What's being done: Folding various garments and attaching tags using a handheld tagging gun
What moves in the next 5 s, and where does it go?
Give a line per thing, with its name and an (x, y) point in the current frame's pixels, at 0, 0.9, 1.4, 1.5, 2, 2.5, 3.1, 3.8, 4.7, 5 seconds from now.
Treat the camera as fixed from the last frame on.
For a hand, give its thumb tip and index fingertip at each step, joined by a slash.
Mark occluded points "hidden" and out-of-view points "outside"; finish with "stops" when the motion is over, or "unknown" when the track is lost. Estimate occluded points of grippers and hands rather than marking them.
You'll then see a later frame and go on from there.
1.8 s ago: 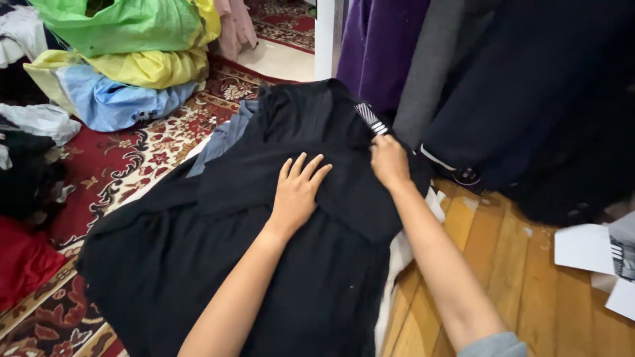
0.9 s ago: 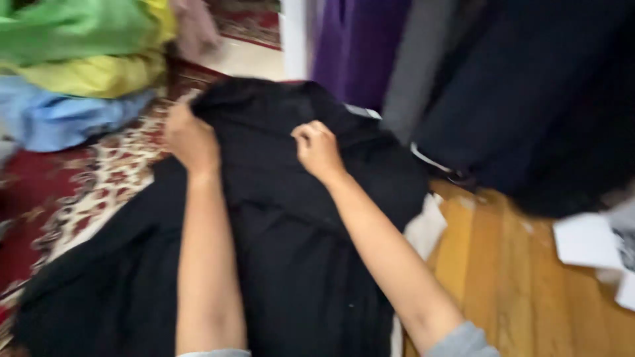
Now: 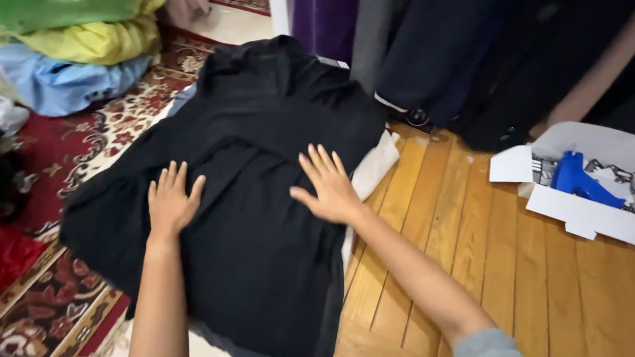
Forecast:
left hand: (203, 175)/(185, 164) (306, 227)/(306, 214) (305, 228)/(306, 217) (307, 229)/(309, 214) (359, 205)/(337, 193) (360, 200)/(344, 207) (411, 239)/(408, 232) outside outside outside
right hand: (293, 191)/(301, 155) (310, 244)/(310, 233) (338, 220)/(335, 222) (371, 199)/(368, 198) (471, 193)/(470, 187) (457, 194)/(459, 188) (522, 268)/(522, 252) outside outside outside

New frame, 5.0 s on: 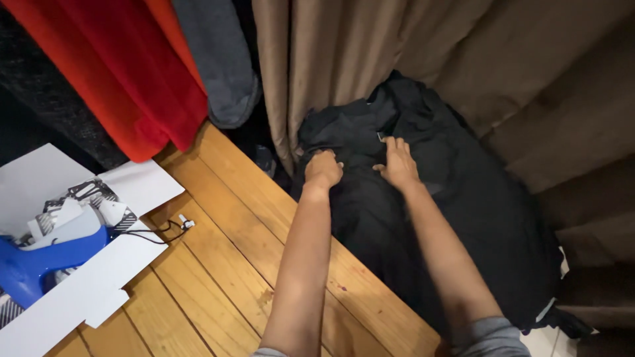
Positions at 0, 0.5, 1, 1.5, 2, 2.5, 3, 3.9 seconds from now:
black T-shirt with gray print: (422, 193) (412, 196) (411, 230) (460, 350) hidden hidden hidden outside
left hand: (344, 163)/(335, 157) (377, 194)/(377, 190) (362, 223)/(369, 207) (289, 339)/(275, 331) outside unknown
right hand: (375, 170)/(383, 141) (381, 154)/(377, 127) (419, 173)/(421, 159) (479, 172)/(466, 139) (312, 258)/(298, 270) outside (124, 352)/(107, 319) outside

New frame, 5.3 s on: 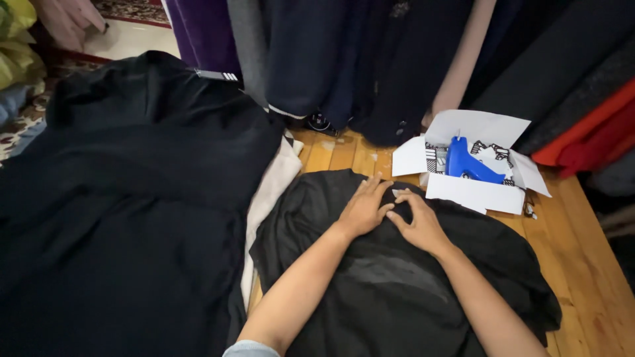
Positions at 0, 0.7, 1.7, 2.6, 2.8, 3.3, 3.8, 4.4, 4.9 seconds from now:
black T-shirt with gray print: (397, 273) (388, 278) (418, 272) (405, 243) (417, 248) (402, 242) (404, 261) (409, 308) (388, 312)
left hand: (393, 203)/(393, 184) (291, 235)/(274, 228) (321, 265)/(303, 260) (304, 234)/(283, 227) (291, 194)/(294, 198) (261, 162)/(260, 163) (268, 255)/(262, 246) (220, 213)/(224, 222) (353, 228)/(350, 211)
right hand: (390, 213)/(398, 203) (525, 284)/(532, 276) (524, 293)/(549, 317) (497, 267)/(510, 260) (550, 249)/(544, 249) (574, 230)/(575, 222) (550, 314)/(539, 307) outside (454, 259)/(463, 245)

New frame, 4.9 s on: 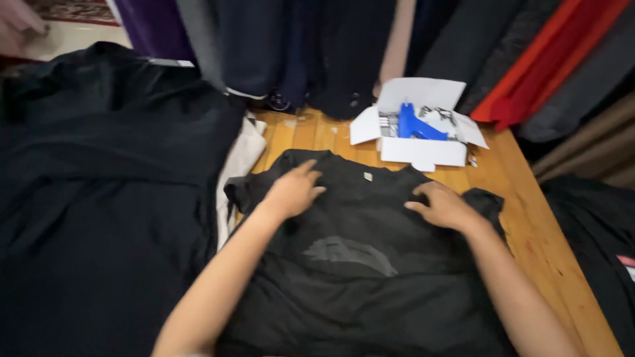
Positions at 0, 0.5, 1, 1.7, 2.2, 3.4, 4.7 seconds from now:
black T-shirt with gray print: (357, 260) (354, 242) (354, 252) (354, 260) (353, 260) (362, 257) (354, 261)
blue tagging gun: (416, 125) (416, 125) (416, 125) (416, 125) (416, 125) (411, 124) (430, 205)
left hand: (318, 190)/(314, 176) (336, 170)/(329, 156) (338, 190)/(329, 169) (349, 175)/(348, 160) (349, 181)/(347, 163) (359, 175)/(358, 174) (383, 125)/(383, 127)
right hand: (409, 206)/(416, 194) (366, 187)/(379, 175) (355, 203)/(362, 179) (357, 177)/(357, 168) (371, 178)/(377, 170) (419, 136)/(418, 116) (433, 201)/(428, 193)

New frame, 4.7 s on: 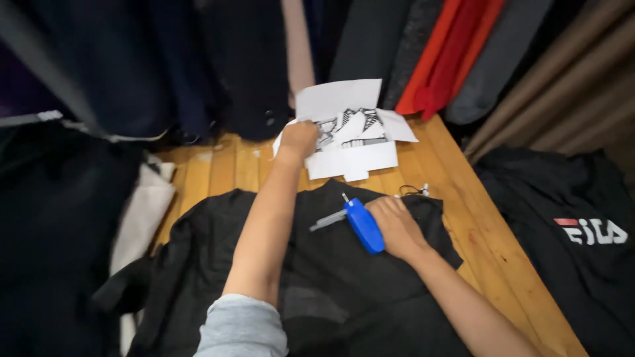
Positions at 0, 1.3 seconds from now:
blue tagging gun: (365, 225) (306, 241)
patterned paper hang tag: (319, 134) (270, 194)
left hand: (311, 136)/(313, 137) (263, 204)/(256, 189)
right hand: (370, 217)/(365, 207) (313, 230)/(313, 211)

